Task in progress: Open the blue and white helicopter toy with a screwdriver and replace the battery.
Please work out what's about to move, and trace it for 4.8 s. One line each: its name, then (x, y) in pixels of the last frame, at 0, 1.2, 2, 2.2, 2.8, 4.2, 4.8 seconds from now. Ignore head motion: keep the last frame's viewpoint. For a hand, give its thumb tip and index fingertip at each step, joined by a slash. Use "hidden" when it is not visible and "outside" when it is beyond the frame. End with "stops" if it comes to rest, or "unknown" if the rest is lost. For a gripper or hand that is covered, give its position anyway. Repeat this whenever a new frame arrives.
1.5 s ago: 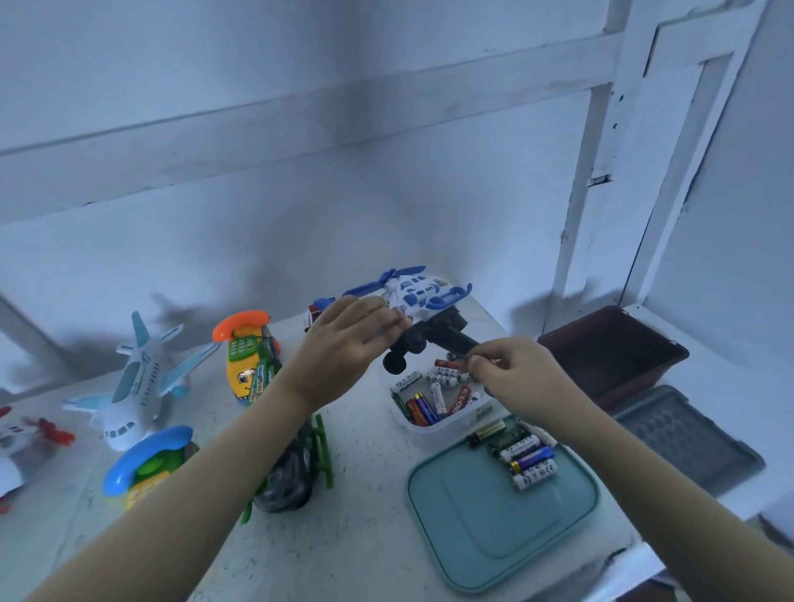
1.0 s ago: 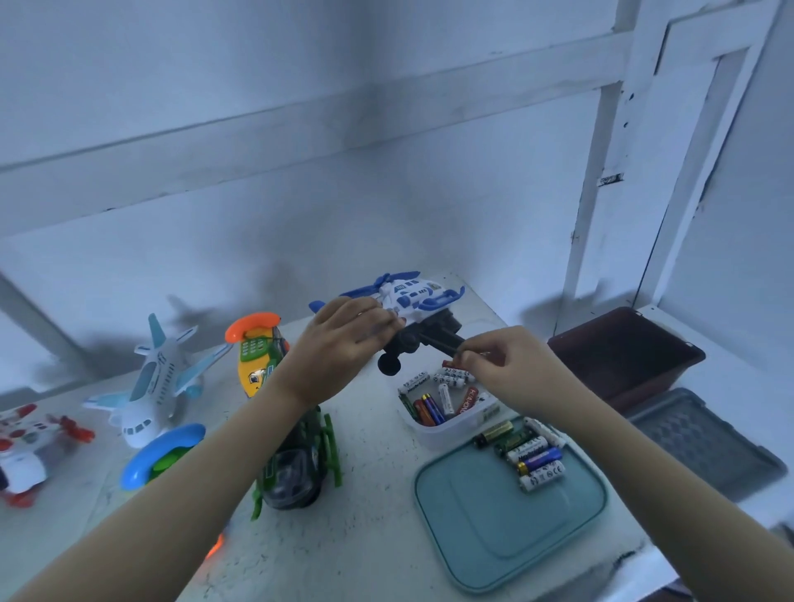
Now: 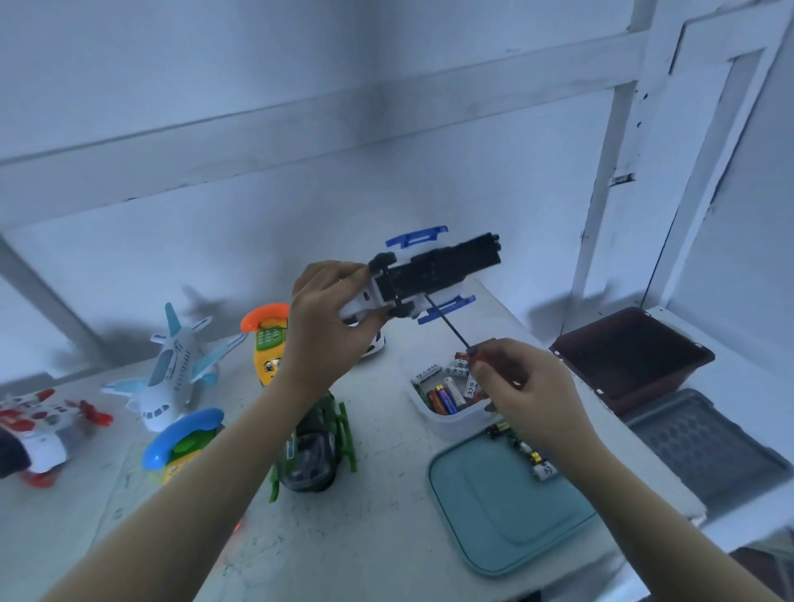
blue and white toy helicopter: (412, 278) (313, 574) (303, 598) (289, 601) outside outside outside
red-handled screwdriver: (469, 349) hidden (298, 523) stops
white AA battery: (545, 470) hidden hidden hidden hidden hidden (347, 520)
left hand: (391, 297)/(378, 263) outside/(271, 551) outside/(254, 557) outside/(246, 550) outside/(249, 555) outside/(249, 575) outside/(251, 566)
right hand: (472, 361)/(466, 361) (522, 459)/(537, 450) (543, 499)/(536, 490) (479, 469)/(470, 461) (266, 601)/(269, 583) outside (338, 503)/(301, 510)

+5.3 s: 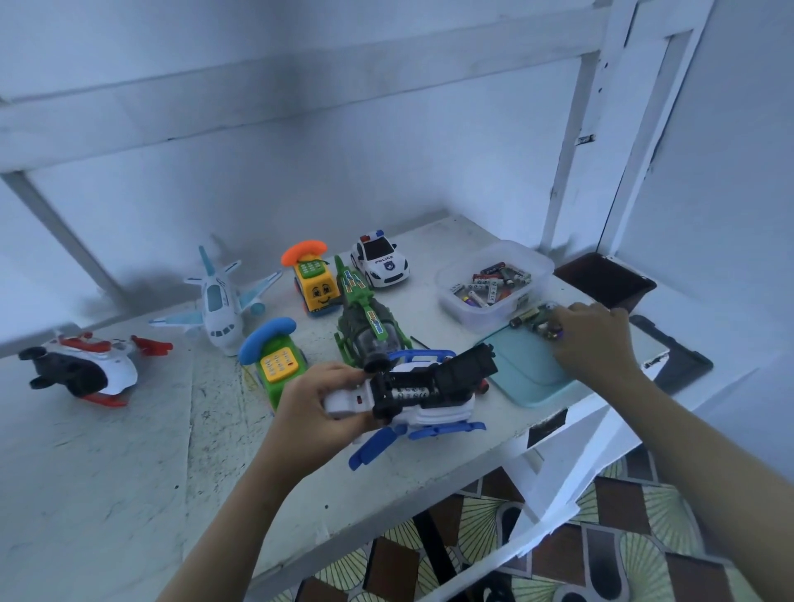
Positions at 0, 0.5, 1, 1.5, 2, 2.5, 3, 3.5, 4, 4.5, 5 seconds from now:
blue and white toy helicopter: (416, 395) (415, 396) (394, 403) (387, 400) (401, 396) (412, 390) (408, 390) (406, 396) (391, 408) (381, 404) (388, 406)
blue AA battery: (553, 333) (504, 322) (399, 379) (396, 395) (396, 393) (403, 386) (400, 391) (399, 400) (393, 414) (377, 407) (378, 413)
white AA battery: (545, 326) (545, 326) (545, 326) (545, 326) (545, 326) hidden hidden hidden (407, 385) (385, 387) (384, 396)
left hand: (392, 417)/(383, 381) (390, 416)/(383, 381) (395, 421)/(384, 380) (387, 419)/(381, 381) (384, 414)/(380, 378) (388, 408)/(384, 375) (382, 415)/(374, 381) (383, 423)/(371, 387) (380, 433)/(372, 396) (372, 427)/(360, 396) (370, 432)/(360, 399)
right hand: (567, 335)/(556, 324) (501, 304)/(493, 295) (404, 378)/(395, 370) (402, 394)/(403, 399) (414, 354)/(396, 365) (556, 334)/(544, 325) (584, 351)/(564, 343) (511, 331)/(513, 325) (411, 366)/(425, 370) (405, 389)/(406, 389) (426, 369)/(423, 308)

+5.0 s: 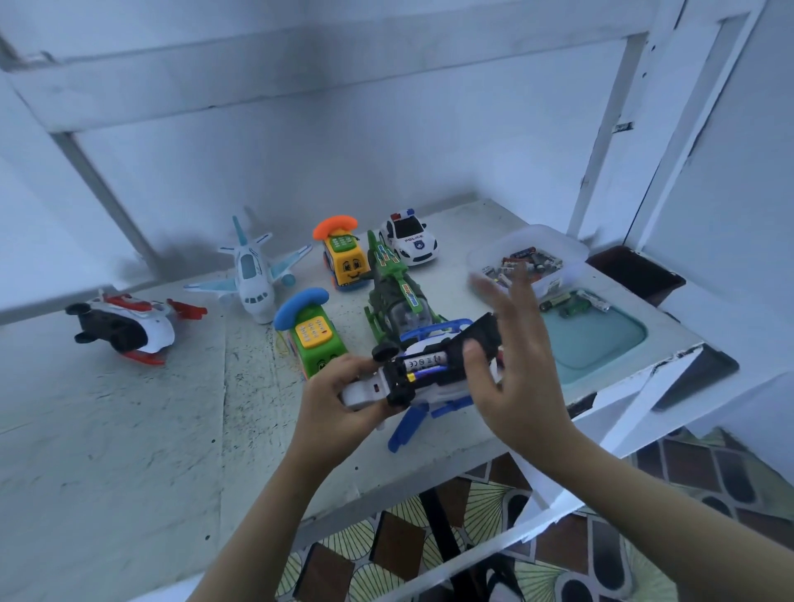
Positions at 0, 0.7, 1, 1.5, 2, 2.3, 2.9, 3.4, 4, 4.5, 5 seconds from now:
blue and white toy helicopter: (427, 372) (410, 382) (424, 380) (410, 377) (408, 381) (409, 382) stops
red-handled screwdriver: (510, 360) (510, 360) (500, 357) (486, 352) (491, 312) (445, 290) (395, 321) (390, 327) (390, 334) stops
left hand: (408, 396)/(399, 364) (410, 401)/(399, 369) (400, 410)/(388, 385) (384, 411)/(367, 382) (394, 419)/(364, 387) (382, 415)/(367, 386) (383, 419)/(368, 385) (384, 419)/(368, 388) (389, 419)/(377, 382) stops
right hand: (467, 338)/(468, 278) (426, 390)/(400, 366) (466, 329)/(442, 309) (489, 355)/(500, 348) (494, 300)/(498, 292) (445, 277)/(443, 238) (408, 297)/(404, 266) (401, 306)/(399, 274) (391, 304)/(379, 268) (383, 296)/(368, 264) (377, 284)/(360, 274)

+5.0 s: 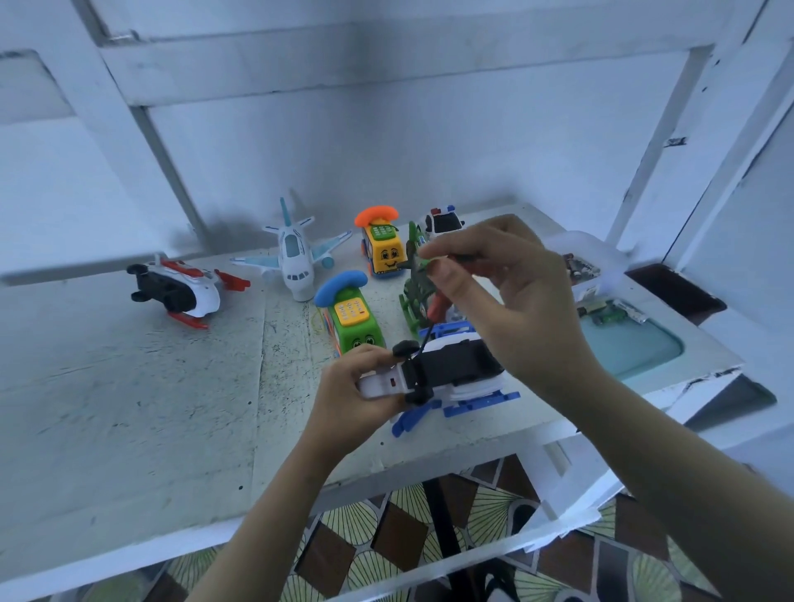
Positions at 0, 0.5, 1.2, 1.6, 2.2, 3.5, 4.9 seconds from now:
right hand: (434, 261)/(419, 250) (442, 246)/(427, 233) (443, 262)/(436, 202) (443, 271)/(434, 212) (407, 290)/(410, 232) (434, 271)/(409, 219) (425, 290)/(411, 223)

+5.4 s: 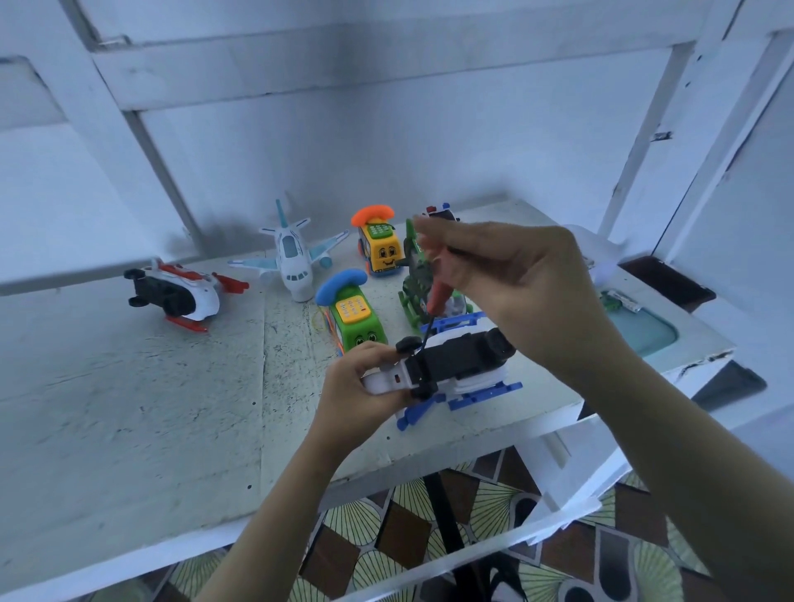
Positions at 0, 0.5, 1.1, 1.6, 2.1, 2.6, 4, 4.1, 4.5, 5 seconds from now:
red-handled screwdriver: (438, 297) (442, 301) (442, 307) (448, 291) (443, 288) (443, 293) (456, 310) (457, 318) (451, 317) (446, 310)
right hand: (436, 261)/(417, 219) (443, 260)/(432, 219) (433, 261)/(433, 257) (465, 253)/(440, 196) (453, 250)/(434, 184) (436, 256)/(428, 198) (458, 274)/(455, 205) (446, 281)/(455, 208) (441, 286)/(446, 207) (435, 288)/(417, 231)

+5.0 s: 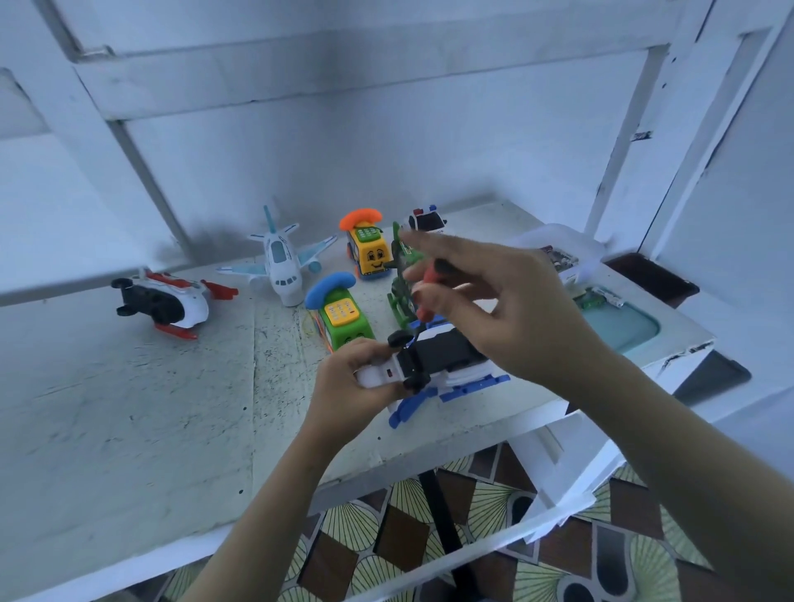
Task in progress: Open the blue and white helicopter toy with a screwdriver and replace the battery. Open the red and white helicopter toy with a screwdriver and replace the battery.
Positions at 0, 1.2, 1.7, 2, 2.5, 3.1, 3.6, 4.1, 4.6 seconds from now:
blue and white toy helicopter: (439, 357) (400, 335) (249, 328) (177, 297) (182, 254) (193, 273) (159, 300) (150, 287) (147, 287)
red-handled screwdriver: (427, 308) (432, 292) (323, 269) (260, 255) (251, 264) (246, 285) (215, 302) (200, 293) (193, 296)
red and white toy helicopter: (169, 303) (169, 303) (169, 303) (169, 303) (187, 308) (186, 327) (139, 392) stops
left hand: (418, 385)/(408, 355) (360, 341)/(362, 321) (185, 318)/(205, 325) (12, 248)/(112, 310) (183, 334)/(172, 270) (158, 351)/(155, 304) (87, 411)/(97, 359) (87, 423)/(89, 360) (88, 426)/(89, 362)
right hand: (416, 287)/(397, 232) (426, 354)/(434, 312) unknown

